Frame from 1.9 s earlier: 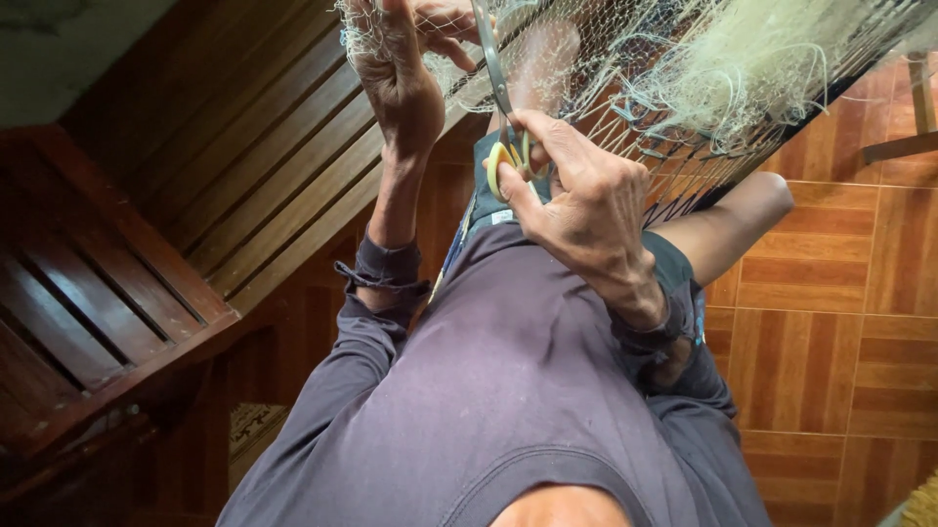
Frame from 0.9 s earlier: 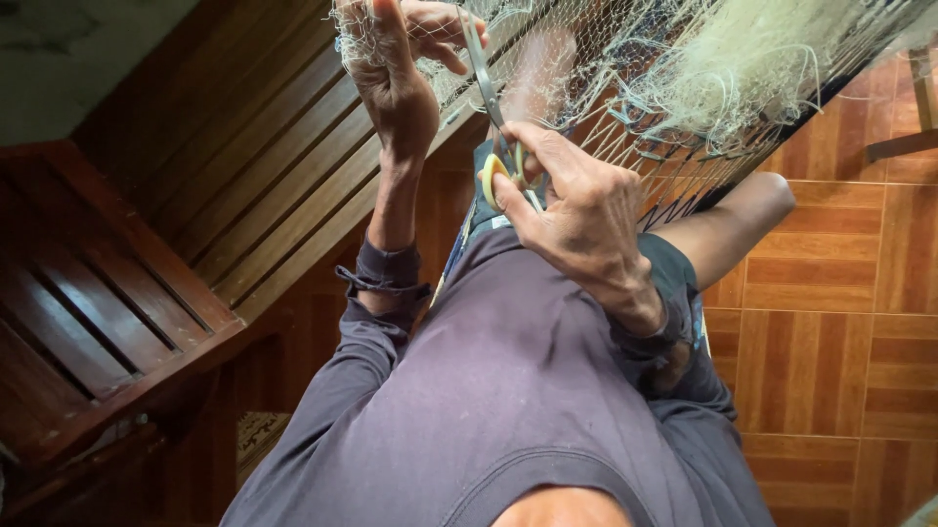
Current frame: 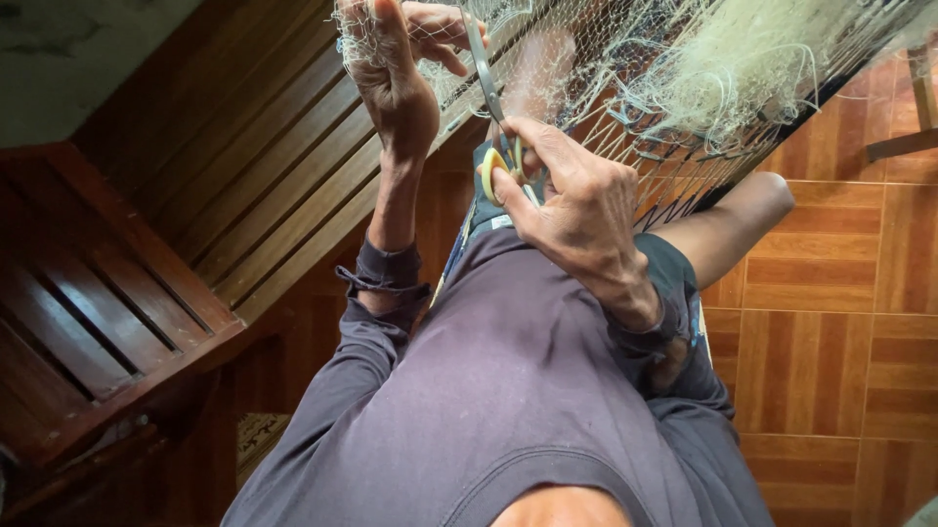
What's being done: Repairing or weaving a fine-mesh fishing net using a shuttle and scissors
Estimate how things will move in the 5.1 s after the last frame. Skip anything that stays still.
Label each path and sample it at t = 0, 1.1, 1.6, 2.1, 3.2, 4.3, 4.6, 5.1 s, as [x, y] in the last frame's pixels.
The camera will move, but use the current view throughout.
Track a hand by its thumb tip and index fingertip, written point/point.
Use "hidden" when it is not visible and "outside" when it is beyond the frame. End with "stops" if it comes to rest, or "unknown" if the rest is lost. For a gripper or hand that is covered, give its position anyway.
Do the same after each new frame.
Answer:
yellow-handled scissors: [495, 114] [493, 98] [486, 122] [481, 135] [489, 119] [490, 109] [490, 112] [453, 249]
left hand: [382, 11]/[442, 20] [384, 18]/[449, 24] [379, 13]/[458, 26] [388, 12]/[471, 30] [397, 7]/[474, 31] [402, 9]/[488, 39] [400, 10]/[481, 39] outside
right hand: [497, 165]/[503, 124] [498, 148]/[505, 108] [484, 180]/[490, 143] [502, 189]/[458, 168] [522, 153]/[461, 150] [518, 142]/[458, 138] [508, 147]/[458, 141] [483, 272]/[473, 263]

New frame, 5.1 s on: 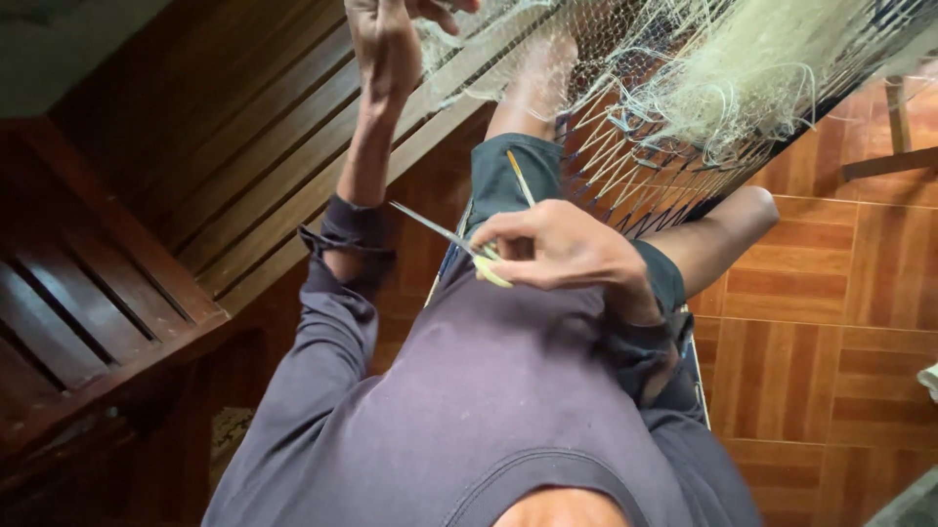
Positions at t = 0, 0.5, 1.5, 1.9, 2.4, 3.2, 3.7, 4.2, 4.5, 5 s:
yellow-handled scissors: [462, 244] [401, 135] [398, 127] stops
yellow netting shuttle: [522, 180] [522, 180] [522, 180] [519, 175] [572, 194] outside outside outside [463, 7] outside
pale fine-mesh fishing net: [703, 76] [686, 71] [691, 74] [698, 67] [701, 73] [705, 12] outside [722, 25] [729, 21] [750, 9]
left hand: outside outside [390, 4]/[446, 51] [390, 10]/[456, 49] [393, 5]/[443, 35] outside outside outside outside outside
right hand: [486, 270]/[475, 260] [408, 147]/[423, 138] [509, 149]/[519, 160] [521, 188]/[533, 186] [581, 197]/[585, 194] [561, 13]/[557, 2] outside outside [535, 16]/outside outside

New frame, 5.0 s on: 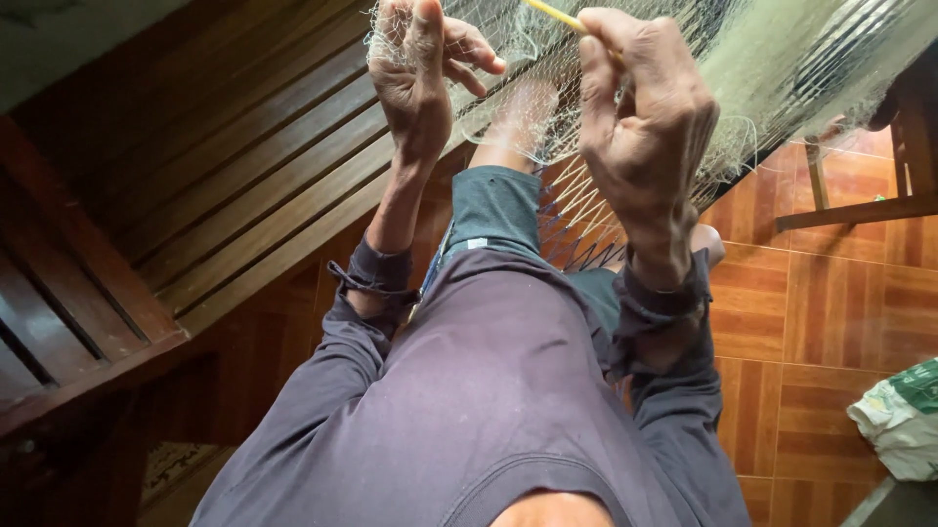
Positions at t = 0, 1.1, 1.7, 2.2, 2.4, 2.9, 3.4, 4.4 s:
yellow netting shuttle: [575, 23] [543, 32] [576, 50] [599, 50] [600, 44] [531, 45] [462, 46] [407, 66]
pale fine-mesh fishing net: [730, 76] [739, 81] [752, 28] [754, 8] [757, 47] [734, 71] [702, 113] [688, 128]
left hand: [427, 17]/[477, 44] [499, 21]/[516, 15] [438, 56]/[475, 105] [581, 51]/[555, 73] [570, 34]/[558, 70] outside [490, 69]/[491, 57] [395, 7]/[378, 38]
right hand: [591, 38]/[587, 19] [564, 31]/[557, 40] [598, 46]/[588, 50] [590, 60]/[576, 67] [591, 62]/[599, 71] [628, 82]/[625, 85] [521, 93]/[517, 99] [579, 108]/[564, 111]

